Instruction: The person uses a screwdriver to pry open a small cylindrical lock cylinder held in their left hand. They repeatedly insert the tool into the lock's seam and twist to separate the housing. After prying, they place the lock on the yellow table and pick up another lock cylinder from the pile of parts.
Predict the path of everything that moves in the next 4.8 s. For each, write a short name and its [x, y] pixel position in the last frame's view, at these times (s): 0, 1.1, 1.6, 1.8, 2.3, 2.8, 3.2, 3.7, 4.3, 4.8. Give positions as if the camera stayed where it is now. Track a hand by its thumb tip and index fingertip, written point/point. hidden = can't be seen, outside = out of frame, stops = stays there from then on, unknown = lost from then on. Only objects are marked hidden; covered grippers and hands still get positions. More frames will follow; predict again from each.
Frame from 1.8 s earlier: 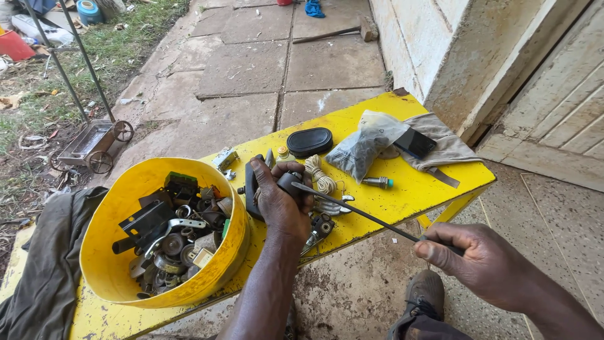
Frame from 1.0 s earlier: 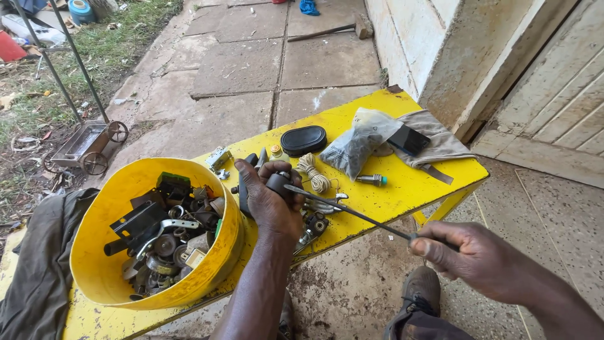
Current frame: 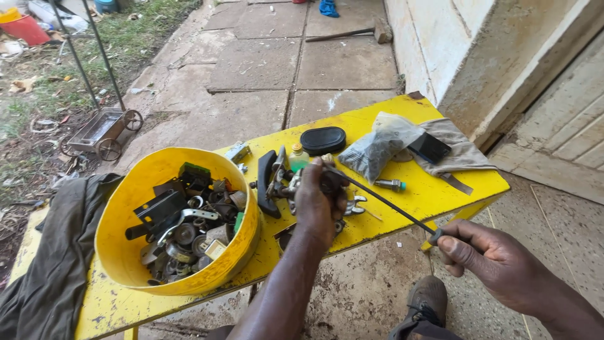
long black-handled screwdriver: [396, 209] [416, 167] [428, 145] [434, 147] [433, 149] [433, 155] [424, 158] [433, 149] [417, 155] [427, 153]
dark lock cylinder with metal stud: [330, 182] hidden [410, 192] [417, 200] [420, 204] [427, 207] [426, 213] [426, 205] [421, 215] [394, 220]
left hand: [313, 159]/[333, 165] [361, 163]/[378, 169] [413, 203]/[405, 161] [421, 217]/[420, 187] [414, 205]/[411, 196] [410, 202]/[415, 194] [410, 203]/[412, 199] [418, 222]/[410, 191] [434, 231]/[415, 206] [405, 233]/[387, 213]
right hand: [444, 243]/[437, 256] [417, 213]/[419, 217] [424, 214]/[427, 207] [430, 216]/[434, 205] [425, 220]/[434, 202] [434, 216]/[441, 196] [437, 214]/[437, 208] [439, 203]/[442, 203] [438, 206]/[436, 208] [443, 200]/[448, 204]

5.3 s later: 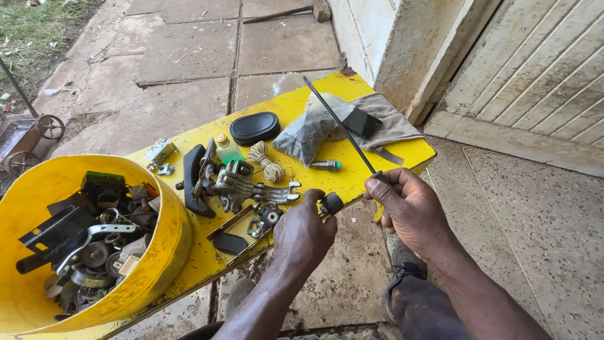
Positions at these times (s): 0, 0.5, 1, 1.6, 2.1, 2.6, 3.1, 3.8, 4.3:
long black-handled screwdriver: [349, 138] [291, 164] [235, 150] stops
dark lock cylinder with metal stud: [330, 204] [330, 209] [330, 213] [342, 221] [337, 222] [337, 222] [346, 216] [331, 225] [329, 227]
left hand: [333, 218]/[323, 197] [315, 173]/[327, 184] [268, 156]/[285, 166] stops
right hand: [370, 180]/[375, 184] [341, 193]/[334, 200] [346, 215]/[349, 214] [339, 241]/[356, 211] [346, 208]/[338, 232] [350, 201]/[350, 216] [364, 208]/[371, 201] [336, 237]/[348, 229] [332, 244]/[347, 240]

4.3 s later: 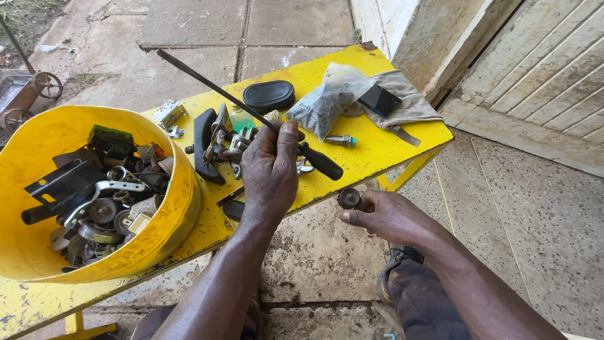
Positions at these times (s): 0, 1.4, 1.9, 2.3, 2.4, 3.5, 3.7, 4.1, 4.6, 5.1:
long black-handled screwdriver: [250, 111] [249, 109] [247, 109] [249, 110] [249, 110] [245, 108] [240, 107] [232, 105] stops
dark lock cylinder with metal stud: [349, 198] [349, 197] [349, 197] [349, 197] [349, 197] [320, 210] [316, 212] [313, 214] [317, 213] [319, 213]
left hand: [287, 121]/[300, 132] [287, 119]/[299, 132] [286, 118]/[299, 131] [287, 119]/[300, 131] [287, 119]/[299, 131] [282, 117]/[296, 130] [279, 114]/[293, 127] stops
right hand: [343, 219]/[357, 217] [375, 234]/[366, 218] [352, 271]/[328, 253] [374, 236]/[364, 199] [362, 246]/[350, 206] [324, 213]/[317, 215] [329, 212]/[322, 225] [310, 234]/[307, 235] [360, 194]/[358, 204] [319, 226]/[340, 235]

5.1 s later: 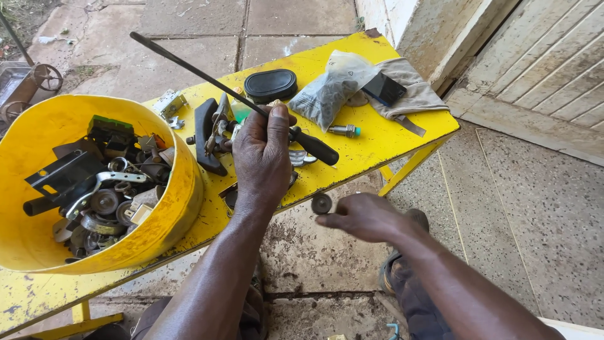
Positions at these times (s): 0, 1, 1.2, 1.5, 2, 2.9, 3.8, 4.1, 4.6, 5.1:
long black-handled screwdriver: [236, 95] [243, 95] [245, 95] [244, 97] [245, 95] [241, 95] [210, 91] [199, 90] [207, 93] [292, 110]
dark lock cylinder with metal stud: [322, 204] [341, 194] [341, 194] [341, 194] [341, 194] [375, 176] [374, 179] [374, 179] [374, 179] hidden
left hand: [278, 100]/[293, 113] [286, 105]/[299, 120] [288, 107]/[302, 121] [288, 107]/[301, 121] [289, 107]/[302, 121] [285, 104]/[298, 119] [258, 95]/[275, 108] [248, 93]/[266, 106] [246, 92]/[262, 105] [312, 126]/[308, 144]
right hand: [323, 218]/[343, 226] [342, 215]/[345, 224] [337, 216]/[341, 227] [397, 181]/[393, 183] [339, 219]/[333, 214] [360, 192]/[374, 178] [302, 192]/[305, 172] [278, 184]/[280, 161] [301, 177]/[292, 155] [322, 165]/[328, 167]

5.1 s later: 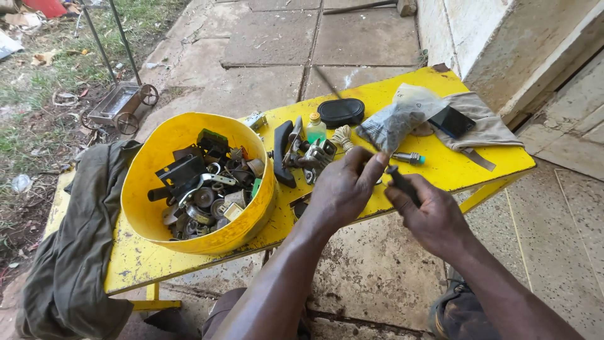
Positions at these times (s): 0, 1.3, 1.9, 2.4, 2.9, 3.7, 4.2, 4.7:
long black-handled screwdriver: [366, 138] [402, 138] [396, 138] [394, 139] [420, 118] [401, 141] [399, 142] [407, 134]
left hand: [386, 154]/[377, 170] [351, 209]/[352, 190] [342, 199]/[342, 195] [335, 202]/[334, 197] [359, 194]/[352, 186] [320, 205]/[321, 206] [313, 197]/[322, 198] [318, 195]/[326, 198]
right hand: [389, 190]/[392, 192] [411, 183]/[408, 179] [412, 183]/[406, 179] [412, 184]/[406, 181] [426, 177]/[423, 172] [418, 185]/[423, 175] [419, 187]/[424, 176] [425, 181]/[430, 170]

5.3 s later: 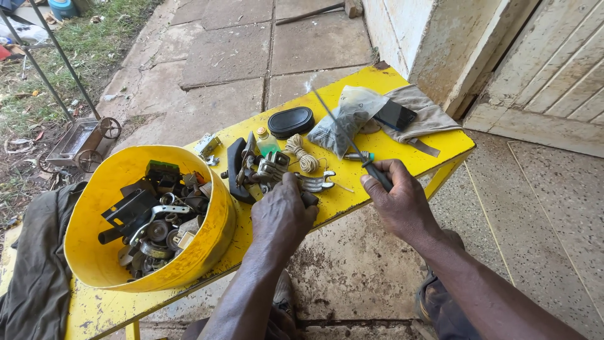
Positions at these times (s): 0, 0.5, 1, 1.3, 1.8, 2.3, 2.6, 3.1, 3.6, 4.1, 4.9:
long black-handled screwdriver: [349, 140] [330, 161] [323, 163] stops
dark lock cylinder with metal stud: [309, 199] [310, 199] [310, 199] [312, 201] [328, 196] [339, 186] [340, 183] [341, 186] [343, 188] [348, 183] [409, 170]
left hand: [312, 207]/[297, 192] [315, 207]/[306, 199] [309, 200]/[305, 190] [310, 215]/[317, 190] [302, 211]/[311, 202] [336, 208]/[323, 198] [326, 200]/[329, 196] [332, 190]/[333, 173] [343, 196]/[335, 176] [316, 183]/[315, 175] [336, 196]/[336, 186]
right hand: [367, 175]/[374, 170] [349, 197]/[353, 180] [321, 206]/[320, 182] [313, 208]/[311, 181] [339, 201]/[328, 187] [342, 192]/[338, 179] [349, 191]/[342, 174] [355, 190]/[339, 174] [350, 202]/[338, 172] [357, 190]/[345, 169] [419, 165]/[409, 153]

